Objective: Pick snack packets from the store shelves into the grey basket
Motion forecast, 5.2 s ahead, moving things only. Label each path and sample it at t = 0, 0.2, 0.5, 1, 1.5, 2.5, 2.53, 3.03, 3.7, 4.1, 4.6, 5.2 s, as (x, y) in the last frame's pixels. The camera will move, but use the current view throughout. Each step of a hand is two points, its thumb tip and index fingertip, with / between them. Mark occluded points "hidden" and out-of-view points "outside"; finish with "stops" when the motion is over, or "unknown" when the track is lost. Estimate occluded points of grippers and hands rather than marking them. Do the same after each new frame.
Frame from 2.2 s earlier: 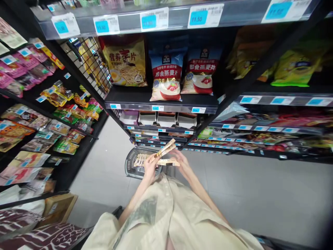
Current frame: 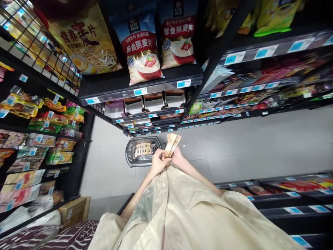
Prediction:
cream and yellow drink sachets: (172, 144) (165, 148) (159, 149) (155, 153) (154, 153) (142, 150) (141, 151) (137, 157) (151, 156) (155, 152) (155, 155) (153, 154)
left hand: (171, 158)/(168, 155) (171, 160)/(164, 152) (169, 157)/(164, 153) (157, 150)/(160, 151) (156, 150)/(159, 151) (147, 149)/(145, 148) (147, 149)/(144, 148) (135, 152)/(141, 154) (154, 151)/(153, 151) (163, 159)/(156, 152) (162, 161)/(156, 154) (161, 162)/(155, 155)

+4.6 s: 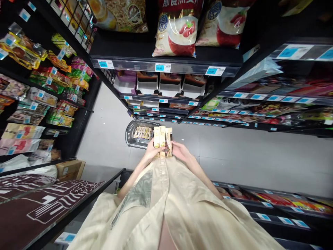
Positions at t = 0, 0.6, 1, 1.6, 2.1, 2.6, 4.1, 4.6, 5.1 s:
beige drink sachet: (169, 141) (169, 140) (169, 136) (151, 138) (134, 139) (142, 136) (152, 136) (158, 139) (156, 138)
cream and yellow drink sachets: (160, 140) (158, 139) (157, 139) (148, 141) (139, 142) (144, 139) (159, 142) (164, 145) (161, 144)
left hand: (166, 148)/(161, 140) (165, 148)/(159, 140) (163, 147)/(159, 140) (153, 148)/(150, 141) (142, 148)/(144, 143) (149, 142)/(149, 138) (165, 139)/(163, 141) (168, 142)/(168, 144) (165, 141)/(166, 144)
right hand: (171, 141)/(171, 142) (171, 140)/(167, 142) (172, 137)/(167, 136) (155, 141)/(157, 139) (142, 142)/(146, 140) (147, 141)/(152, 140) (157, 112)/(156, 112) (156, 104)/(156, 102) (155, 106)/(155, 106)

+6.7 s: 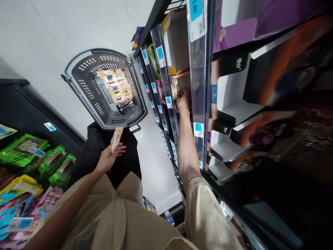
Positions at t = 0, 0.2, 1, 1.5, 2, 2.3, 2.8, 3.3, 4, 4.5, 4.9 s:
cream and yellow drink sachets: (117, 139) (115, 136) (110, 135) (110, 135) (110, 133) (152, 113) (178, 88) (176, 85) stops
black coffee sachet: hidden hidden hidden hidden hidden hidden hidden hidden (130, 106) (128, 105) (123, 118)
left hand: (122, 146)/(122, 144) (119, 141)/(122, 142) (114, 140)/(117, 141) (112, 136)/(119, 138) (117, 139)/(120, 137) (119, 140)/(122, 134) (116, 142)/(119, 139) (97, 146)/(94, 139) (102, 141)/(94, 130) (98, 139)/(90, 127) (99, 141)/(91, 131)
right hand: (181, 93)/(181, 89) (175, 103)/(177, 96) (170, 95)/(175, 88) (170, 93)/(178, 89) (104, 134)/(107, 132) (148, 107)/(148, 105) (178, 91)/(181, 89) (167, 94)/(172, 89) (124, 110)/(127, 110) (122, 108)/(128, 110) unknown

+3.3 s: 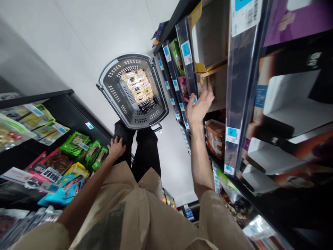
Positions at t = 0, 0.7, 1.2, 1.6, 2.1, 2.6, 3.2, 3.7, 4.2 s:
black coffee sachet: hidden (151, 105) (148, 105) (146, 119) (134, 178) (110, 188) outside outside outside
left hand: (125, 145)/(122, 138) (129, 141)/(121, 130) (125, 139)/(118, 128) (126, 141)/(120, 131) (137, 173)/(142, 154) (107, 159)/(115, 156) outside outside outside
right hand: (192, 95)/(198, 88) (145, 110)/(148, 109) (142, 108)/(148, 109) unknown

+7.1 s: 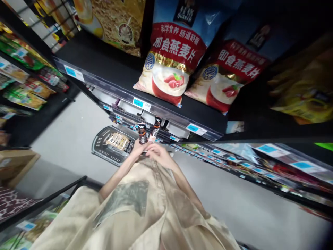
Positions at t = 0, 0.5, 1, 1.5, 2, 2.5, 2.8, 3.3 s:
black coffee sachet: (155, 131) (182, 136) (182, 131) stops
black coffee sachet: (143, 134) (151, 136) (146, 136) (156, 146) (164, 147) (170, 148) (167, 144) (182, 132)
black coffee sachet: hidden hidden hidden (152, 137) (154, 142) (159, 145) (155, 142) (146, 137)
left hand: (153, 142)/(148, 142) (157, 147)/(153, 143) (153, 143)/(149, 141) (158, 146)/(158, 144) (160, 150)/(159, 149) (164, 160)/(162, 153) (162, 152)/(159, 149) (154, 143)/(151, 141)
right hand: (147, 152)/(146, 148) (177, 135)/(177, 138) (172, 133)/(172, 133) (156, 143)/(156, 143) (171, 138)/(167, 138) (175, 138)/(173, 142) (167, 142)/(167, 142) (181, 128)/(182, 128)

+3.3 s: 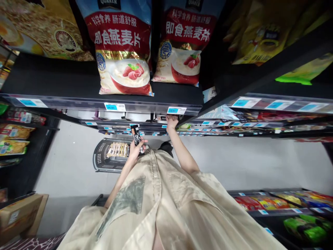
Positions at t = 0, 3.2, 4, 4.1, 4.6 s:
black coffee sachet: (137, 137) (140, 138) (152, 136) (156, 135) (157, 132)
left hand: (145, 139)/(143, 139) (145, 139)/(145, 139) (154, 143)/(151, 136) (155, 145)/(153, 137) (157, 145)/(154, 139)

